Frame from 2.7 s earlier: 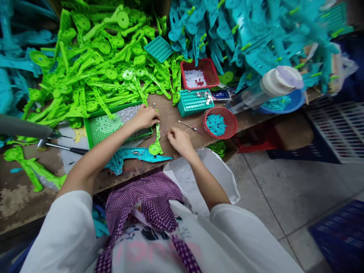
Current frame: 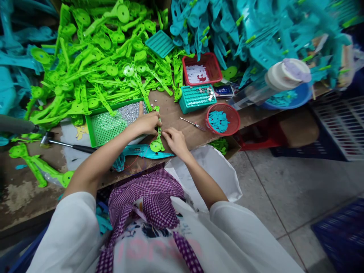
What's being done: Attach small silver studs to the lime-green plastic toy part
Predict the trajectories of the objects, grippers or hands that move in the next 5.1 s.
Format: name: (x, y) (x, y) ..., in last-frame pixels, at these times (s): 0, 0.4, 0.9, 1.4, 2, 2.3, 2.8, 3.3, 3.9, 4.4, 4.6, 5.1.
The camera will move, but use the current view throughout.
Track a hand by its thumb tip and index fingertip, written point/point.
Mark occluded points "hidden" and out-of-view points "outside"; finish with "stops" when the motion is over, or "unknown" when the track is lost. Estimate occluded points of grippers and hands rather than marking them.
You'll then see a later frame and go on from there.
left hand: (158, 133)/(158, 130) (159, 129)/(162, 131) (160, 130)/(160, 133) (154, 134)/(159, 128) (155, 158)/(156, 150) (154, 159)/(155, 152) (158, 144)/(158, 140) (157, 144)/(157, 140) (157, 144)/(156, 140) (157, 144)/(156, 140) (157, 144)/(156, 140) (159, 148)/(159, 143)
right hand: (163, 132)/(161, 134) (162, 129)/(159, 132) (162, 130)/(160, 131) (163, 131)/(162, 134) (161, 132)/(162, 135) (159, 131)/(162, 133) (161, 131)/(163, 134) (162, 132)/(160, 133) (160, 132)/(160, 134) (158, 134)/(160, 130) (157, 137)/(161, 129) (164, 124)/(162, 124)

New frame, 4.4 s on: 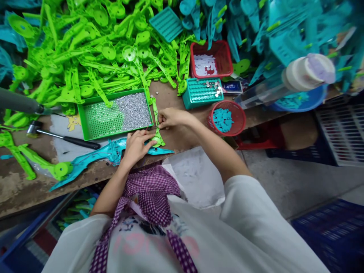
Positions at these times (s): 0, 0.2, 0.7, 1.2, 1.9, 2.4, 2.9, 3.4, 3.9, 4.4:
left hand: (155, 140)/(155, 136) (156, 141)/(155, 136) (158, 145)/(158, 140) (157, 144)/(158, 139) (155, 134)/(162, 129) (160, 146)/(158, 143) (151, 154)/(157, 147) (148, 151)/(157, 147) (144, 152)/(151, 149) (142, 155)/(150, 147)
right hand: (158, 130)/(159, 126) (156, 132)/(161, 125) (165, 119)/(163, 119) (160, 120)/(158, 120) (160, 120)/(159, 119) (160, 121)/(159, 119) (157, 127)/(159, 117) (160, 129)/(159, 113) (159, 130)/(157, 119) (160, 130)/(158, 120)

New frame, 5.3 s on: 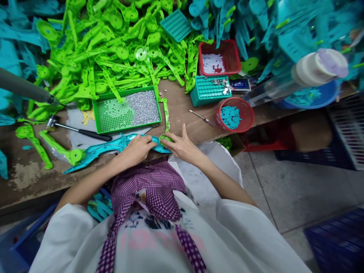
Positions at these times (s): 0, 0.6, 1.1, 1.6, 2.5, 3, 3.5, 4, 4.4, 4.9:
left hand: (150, 147)/(156, 147) (145, 138)/(151, 141) (145, 136)/(150, 142) (149, 139)/(150, 142) (166, 137)/(169, 131) (166, 140)/(170, 130) (162, 139)/(169, 131) stops
right hand: (167, 146)/(158, 141) (163, 149)/(159, 143) (166, 148)/(153, 142) (165, 148)/(153, 142) (170, 120)/(166, 118) (169, 116)/(166, 117) (171, 127)/(168, 123) (168, 132)/(164, 127) (168, 132)/(166, 119) (168, 121)/(169, 121)

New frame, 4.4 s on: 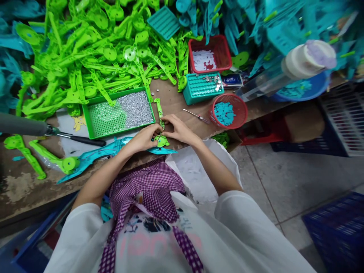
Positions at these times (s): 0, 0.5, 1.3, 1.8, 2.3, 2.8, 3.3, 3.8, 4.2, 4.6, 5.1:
right hand: (163, 133)/(159, 120) (162, 122)/(163, 122) (164, 126)/(164, 128) (164, 127)/(164, 129) (163, 131)/(169, 127) (162, 128)/(165, 126) (168, 119)/(165, 116) (167, 120)/(161, 116) (164, 121)/(161, 118) (165, 121)/(161, 119) (165, 118)/(160, 118)

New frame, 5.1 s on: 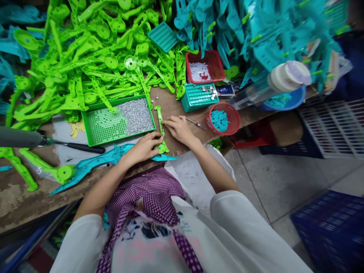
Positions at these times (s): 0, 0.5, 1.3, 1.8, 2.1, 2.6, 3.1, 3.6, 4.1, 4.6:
right hand: (165, 125)/(160, 125) (167, 128)/(160, 124) (163, 138)/(165, 135) (164, 138)/(165, 134) (164, 138)/(164, 134) (164, 138)/(164, 133) (174, 128)/(171, 126) (165, 126)/(161, 126) (163, 123)/(161, 121) (164, 120)/(163, 119)

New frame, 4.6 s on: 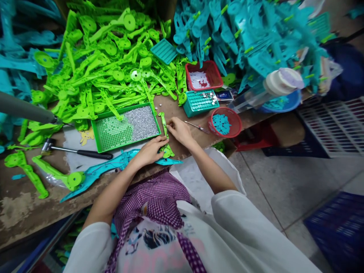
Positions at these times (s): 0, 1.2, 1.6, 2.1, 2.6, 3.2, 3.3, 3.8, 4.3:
right hand: (168, 125)/(167, 125) (171, 132)/(164, 131) (175, 130)/(166, 129) (175, 134)/(166, 133) (173, 132)/(165, 133) (170, 132)/(164, 129) (171, 133)/(164, 130) (170, 131)/(164, 129) (174, 132)/(165, 131)

